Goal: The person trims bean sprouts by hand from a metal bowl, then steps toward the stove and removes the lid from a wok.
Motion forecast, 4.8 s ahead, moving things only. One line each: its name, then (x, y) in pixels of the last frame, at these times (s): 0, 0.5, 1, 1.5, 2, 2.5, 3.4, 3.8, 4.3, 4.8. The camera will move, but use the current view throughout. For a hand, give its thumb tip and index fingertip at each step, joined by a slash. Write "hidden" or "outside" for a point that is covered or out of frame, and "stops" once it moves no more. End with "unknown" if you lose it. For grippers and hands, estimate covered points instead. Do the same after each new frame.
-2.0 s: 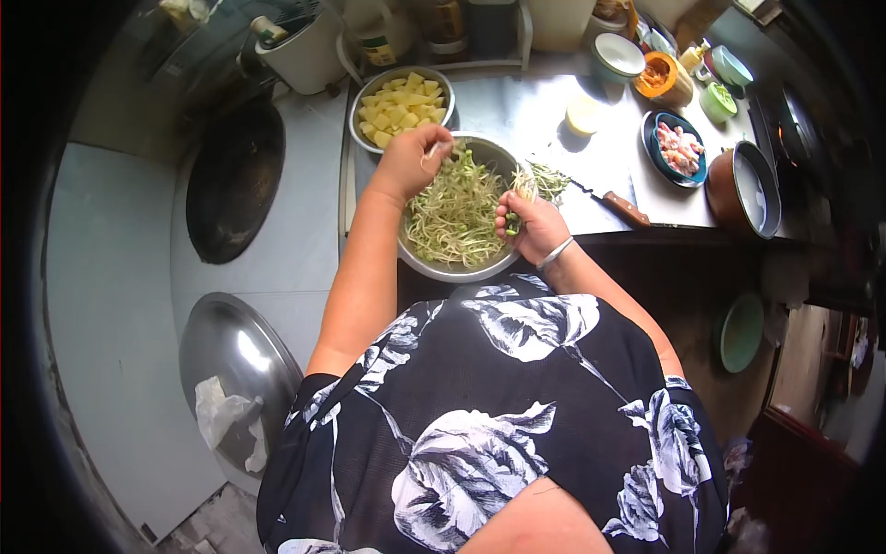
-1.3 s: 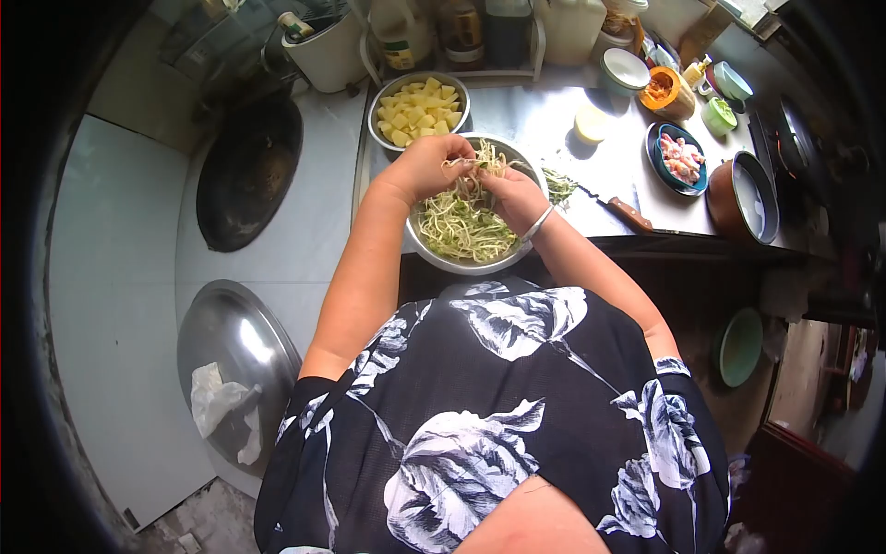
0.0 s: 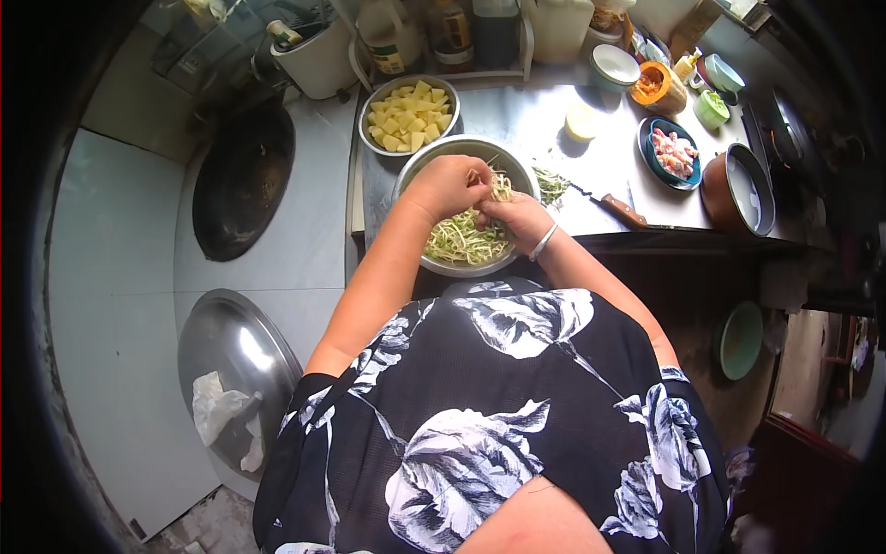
bundle of aligned bean sprouts: (498, 191) (503, 181) (500, 184) (506, 181) (510, 189) (511, 222) (491, 200) (484, 192) (480, 194) (484, 187)
left hand: (483, 189)/(482, 181) (474, 188)/(471, 183) (476, 190)/(480, 181) (489, 186)/(489, 183) (491, 201)/(497, 179) (510, 206)/(502, 202) (472, 195)/(495, 168) (467, 203)/(473, 191) (470, 203)/(465, 199) (475, 192)/(469, 191)
right hand: (482, 204)/(476, 202) (495, 186)/(489, 191) (490, 185)/(484, 194) (489, 192)/(481, 183) (496, 196)/(488, 191) (491, 229)/(488, 230) (474, 186)/(472, 193) (478, 203)/(476, 212) (475, 197)/(476, 215) (482, 191)/(477, 208)

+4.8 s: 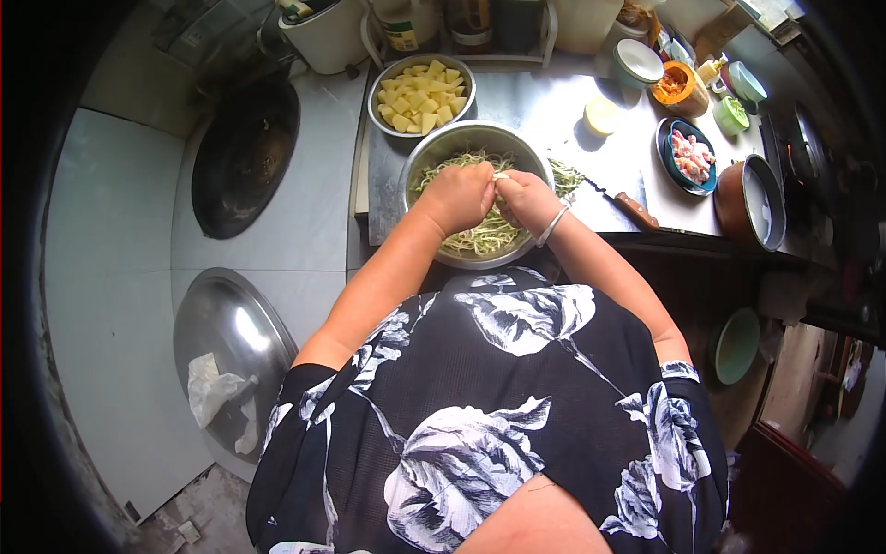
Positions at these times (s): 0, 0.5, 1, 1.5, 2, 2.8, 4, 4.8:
bundle of aligned bean sprouts: (498, 179) (498, 176) (502, 180) (519, 168) (506, 173) (537, 170) (558, 170) hidden
left hand: (489, 183)/(483, 181) (484, 178)/(482, 177) (474, 175)/(470, 174) (397, 248)/(385, 250) (488, 184)/(488, 178) (511, 206)/(503, 208) (450, 211)/(438, 215) (444, 209)/(435, 212)
right hand: (497, 182)/(490, 199) (494, 176)/(491, 193) (495, 189)/(492, 200) (511, 167)/(513, 181) (498, 176)/(499, 189) (538, 147)/(530, 160) (563, 155)/(559, 149) (628, 477)/(635, 489)

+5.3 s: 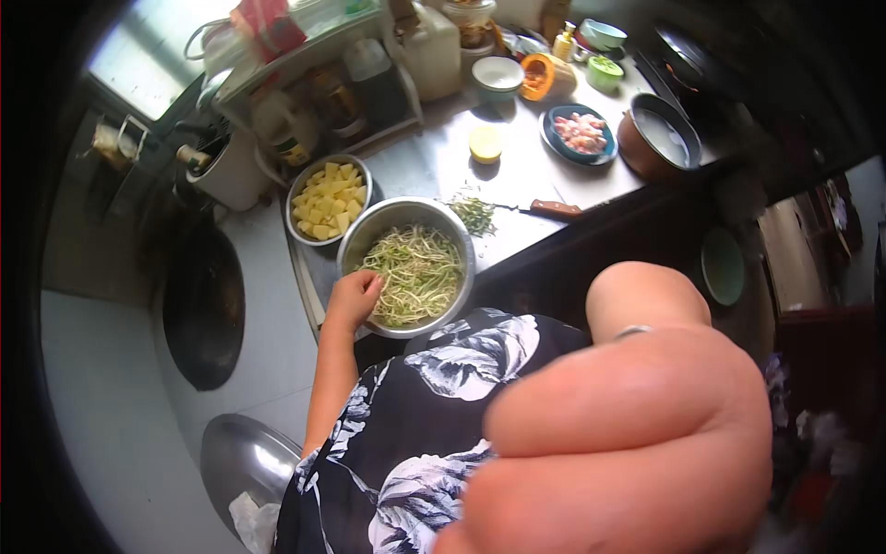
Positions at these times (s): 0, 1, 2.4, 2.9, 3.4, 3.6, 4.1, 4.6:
loose handful of bean sprouts: hidden (413, 260) (396, 246) (398, 240) (402, 241) (407, 245) (408, 242) (403, 234)
left hand: (379, 280)/(375, 283) (353, 342)/(349, 340) (395, 256)/(390, 246) (388, 253)/(391, 245) (383, 255)/(382, 251) (373, 242)/(373, 243) (402, 244)/(393, 241) (398, 245)/(394, 241)
right hand: outside (434, 270)/(413, 264) (392, 257)/(388, 237) (399, 247)/(399, 238) (407, 249)/(405, 240) (417, 249)/(410, 242) (404, 250)/(404, 243) (395, 244)/(396, 234)

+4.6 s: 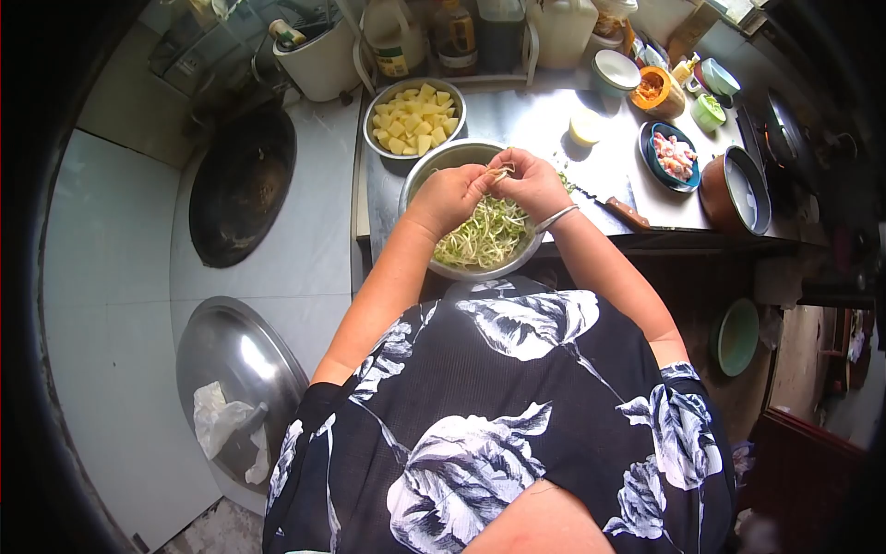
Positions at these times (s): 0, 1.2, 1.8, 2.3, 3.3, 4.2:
loose handful of bean sprouts: (497, 175) (486, 169) (476, 159) (485, 164) (472, 171) (487, 184)
left hand: (489, 182)/(484, 178) (484, 179)/(479, 186) (479, 168)/(478, 178) (478, 175)/(476, 178) (466, 179)/(466, 179) (483, 196)/(483, 194)
right hand: (487, 180)/(489, 172) (516, 164)/(514, 152) (486, 202)/(490, 194) (483, 218)/(484, 215) (490, 197)/(493, 196) (490, 188)/(494, 188)

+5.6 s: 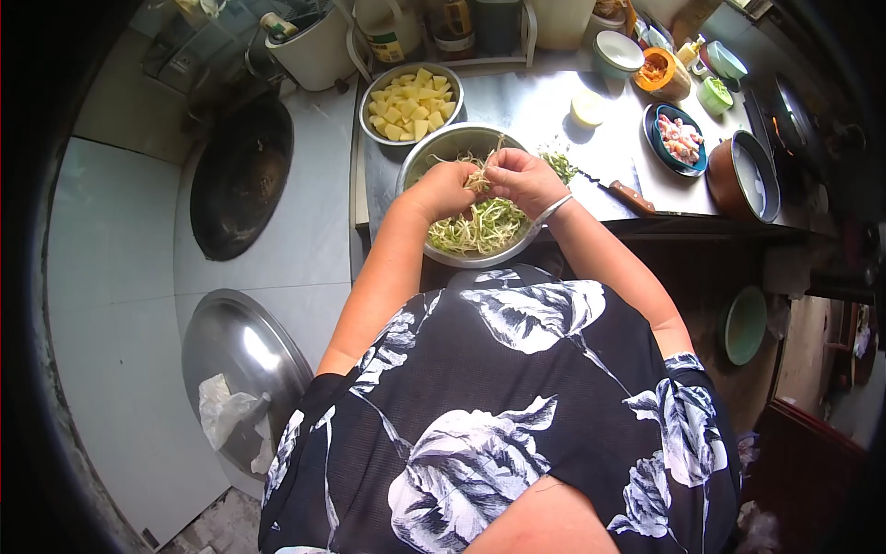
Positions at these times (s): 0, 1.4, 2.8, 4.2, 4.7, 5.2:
loose handful of bean sprouts: (479, 179) (462, 169) (462, 161) (474, 164) (467, 152) (457, 141)
left hand: (479, 194)/(484, 192) (462, 172)/(460, 177) (462, 166)/(464, 161) (477, 168)/(483, 151) (466, 158)/(470, 151) (451, 137)/(456, 125)
right hand: (489, 170)/(489, 169) (476, 187)/(464, 170) (492, 169)/(484, 161) (492, 175)/(487, 170) (498, 168)/(494, 165) (487, 182)/(485, 179)

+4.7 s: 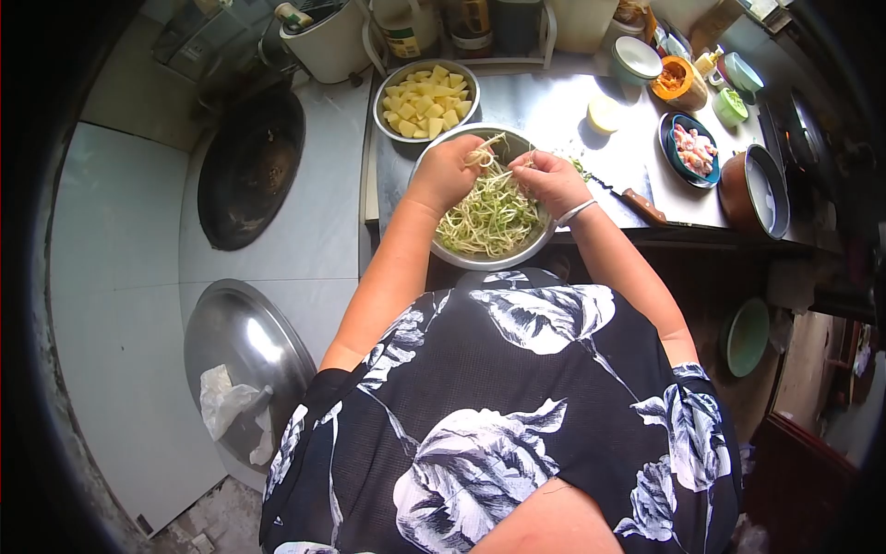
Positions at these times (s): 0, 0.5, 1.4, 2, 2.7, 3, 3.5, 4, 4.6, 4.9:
loose handful of bean sprouts: (483, 154) (475, 143) (494, 170) (483, 162) (478, 163) (479, 165) (485, 175) (487, 179) (499, 193) (498, 185)
left hand: (483, 161)/(487, 153) (468, 138)/(474, 127) (501, 179)/(495, 200) (494, 172)/(492, 188) (485, 179)/(484, 177) (485, 178)/(482, 181) (494, 191)/(490, 196) (503, 195)/(496, 204) (501, 219)/(489, 223) (496, 200)/(491, 201)
right hand: (514, 172)/(510, 169) (502, 185)/(500, 181) (516, 167)/(512, 159) (501, 208)/(491, 203) (509, 194)/(512, 184) (523, 180)/(525, 163) (512, 176)/(508, 160) (501, 190)/(498, 182) (500, 211)/(497, 192) (502, 199)/(506, 184)

